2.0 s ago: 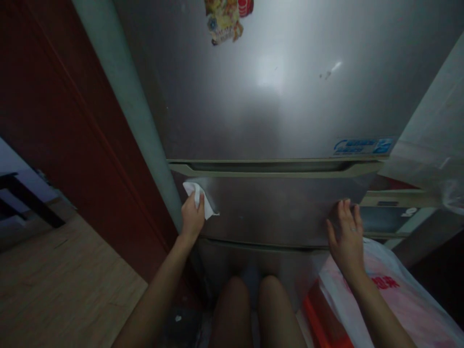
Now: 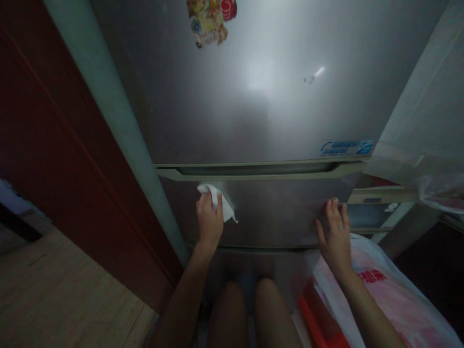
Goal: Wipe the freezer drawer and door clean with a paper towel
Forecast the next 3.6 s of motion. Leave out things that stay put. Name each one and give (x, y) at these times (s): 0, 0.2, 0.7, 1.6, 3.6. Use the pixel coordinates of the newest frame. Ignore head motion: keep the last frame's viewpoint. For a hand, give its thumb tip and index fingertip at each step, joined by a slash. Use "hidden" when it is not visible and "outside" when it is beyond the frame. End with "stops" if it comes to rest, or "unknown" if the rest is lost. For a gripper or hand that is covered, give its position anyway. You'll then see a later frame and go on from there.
white paper towel: (218, 201) (231, 194) (235, 246) (265, 204) (240, 224)
left hand: (218, 197)/(220, 198) (236, 199)/(239, 199) (233, 254)/(241, 246) (266, 214)/(273, 209) (244, 231)/(246, 229)

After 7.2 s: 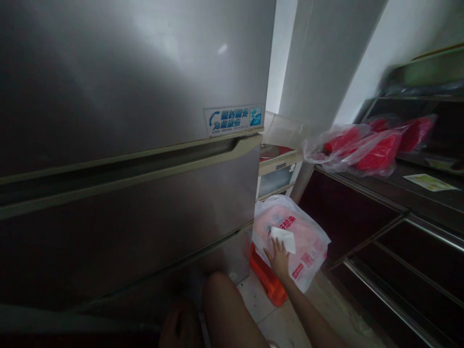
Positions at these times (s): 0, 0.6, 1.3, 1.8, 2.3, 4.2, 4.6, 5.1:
right hand: (266, 250)/(271, 240) (206, 289)/(206, 281) (208, 290)/(207, 281) (208, 288)/(209, 277) stops

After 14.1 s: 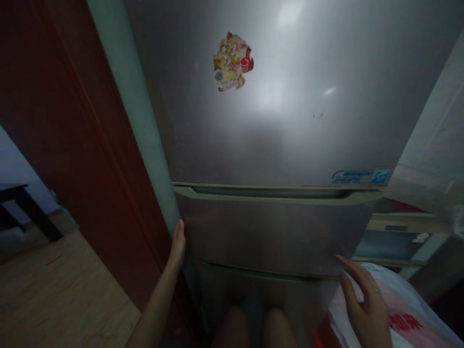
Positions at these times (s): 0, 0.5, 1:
left hand: (181, 221)/(187, 218) (189, 222)/(189, 222) (193, 224)/(187, 223)
right hand: (341, 277)/(337, 261) (346, 285)/(342, 266) (309, 271)/(322, 252)

